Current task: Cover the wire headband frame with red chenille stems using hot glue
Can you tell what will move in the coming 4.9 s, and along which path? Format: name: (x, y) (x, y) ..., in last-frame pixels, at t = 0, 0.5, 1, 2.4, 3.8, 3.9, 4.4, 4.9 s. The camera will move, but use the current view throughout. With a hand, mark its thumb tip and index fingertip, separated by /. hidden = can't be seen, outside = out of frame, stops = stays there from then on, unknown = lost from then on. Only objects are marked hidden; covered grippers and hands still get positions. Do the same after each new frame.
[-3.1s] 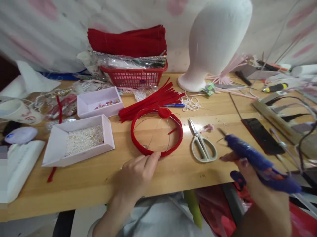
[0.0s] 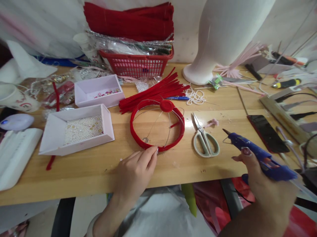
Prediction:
blue hot glue gun: (260, 160) (252, 136) stops
red chenille-wrapped wire headband frame: (158, 125) (157, 124) (157, 124) (157, 124) (153, 126) (152, 126) (160, 127) (172, 132)
left hand: (154, 150)/(156, 149) (153, 149)/(155, 148) (153, 149)/(154, 147) (153, 149)/(154, 149) (147, 152)/(153, 148) (146, 152)/(151, 147) (132, 159)/(137, 158) (159, 151)/(157, 134)
right hand: (239, 149)/(239, 155) (240, 128)/(235, 133) (214, 169)/(215, 174) (161, 176)/(162, 147) (169, 139)/(165, 146) (169, 140)/(163, 144) (173, 147)/(168, 144) (196, 144)/(196, 148)

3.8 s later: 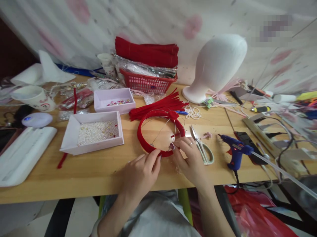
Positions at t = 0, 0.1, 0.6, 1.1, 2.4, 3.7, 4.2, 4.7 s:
red chenille-wrapped wire headband frame: (161, 133) (160, 132) (167, 134) (181, 137) (183, 143) (178, 142) stops
left hand: (156, 155)/(160, 152) (154, 155)/(158, 151) (148, 158)/(154, 156) (169, 152)/(172, 137) (173, 141)/(171, 148) (167, 146)/(169, 155) (168, 152)/(170, 160) (166, 154)/(179, 154)
right hand: (174, 144)/(170, 151) (175, 145)/(169, 149) (178, 152)/(174, 149) (199, 147)/(199, 150) (193, 159)/(197, 161) (189, 159)/(197, 155) (188, 158)/(197, 156) (192, 157)/(200, 156)

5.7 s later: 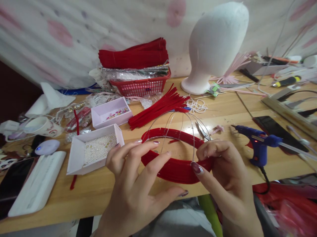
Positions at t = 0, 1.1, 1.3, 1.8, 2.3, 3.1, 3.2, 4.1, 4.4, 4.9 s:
left hand: (180, 176)/(169, 156) (183, 178)/(181, 171) (182, 178)/(180, 172) (181, 175)/(176, 162) (142, 175)/(155, 173) (174, 182)/(160, 166) (175, 181)/(159, 165) (174, 173)/(173, 171) (177, 174)/(172, 168) (175, 180)/(174, 174)
right hand: (199, 160)/(204, 160) (197, 166)/(197, 164) (198, 166)/(197, 165) (194, 165)/(195, 164) (192, 164)/(196, 164) (193, 164)/(197, 165) (192, 164)/(197, 165) (189, 176)/(191, 170) (188, 175)/(191, 168) (190, 173)/(192, 168)

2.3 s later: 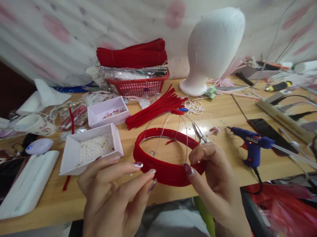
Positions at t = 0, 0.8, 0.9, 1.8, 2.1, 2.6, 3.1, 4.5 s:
left hand: (138, 175)/(151, 174) (170, 183)/(156, 166) (171, 181)/(156, 165) (171, 174)/(170, 172) (173, 175)/(169, 168) (171, 180)/(171, 174) (166, 183)/(166, 177) (168, 175)/(170, 172)
right hand: (188, 164)/(193, 165) (189, 165)/(193, 166) (189, 165)/(193, 166) (185, 176)/(188, 170) (185, 175)/(187, 169) (186, 174)/(188, 169) stops

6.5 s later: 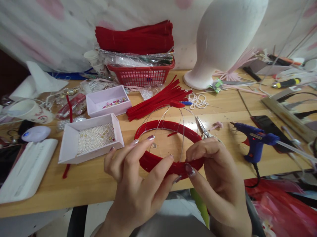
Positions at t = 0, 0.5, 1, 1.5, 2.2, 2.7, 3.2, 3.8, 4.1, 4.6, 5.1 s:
red chenille-wrapped wire headband frame: (169, 146) (167, 147) (167, 145) (164, 137) stops
left hand: (165, 169)/(170, 158) (159, 166)/(167, 164) (155, 167)/(161, 158) (131, 156)/(139, 159) (133, 148)/(131, 170) (136, 165)/(125, 177) (133, 157)/(132, 157) (123, 149)/(125, 169) (129, 150)/(129, 148) (124, 154)/(126, 170) (124, 157)/(138, 157)
right hand: (188, 169)/(193, 162) (182, 176)/(188, 170) (177, 177)/(180, 172) (174, 168)/(172, 165) (185, 173)/(186, 172) (178, 176)/(178, 175) (182, 166)/(187, 160) (181, 162)/(190, 155) (182, 163)/(190, 155) (177, 168)/(181, 163) (146, 165)/(138, 161)

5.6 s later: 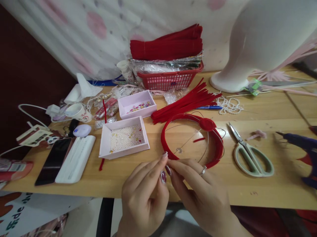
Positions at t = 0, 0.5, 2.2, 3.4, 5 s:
red chenille-wrapped wire headband frame: (192, 142) (192, 142) (192, 142) (217, 138) (248, 192)
left hand: (158, 176)/(172, 157) (158, 180)/(171, 163) (144, 158)/(146, 159) (151, 153)/(130, 129) (191, 155)/(196, 140)
right hand: (174, 171)/(165, 164) (176, 174)/(164, 172) (230, 156)/(230, 142) (276, 141)/(255, 136) (290, 119)/(249, 124)

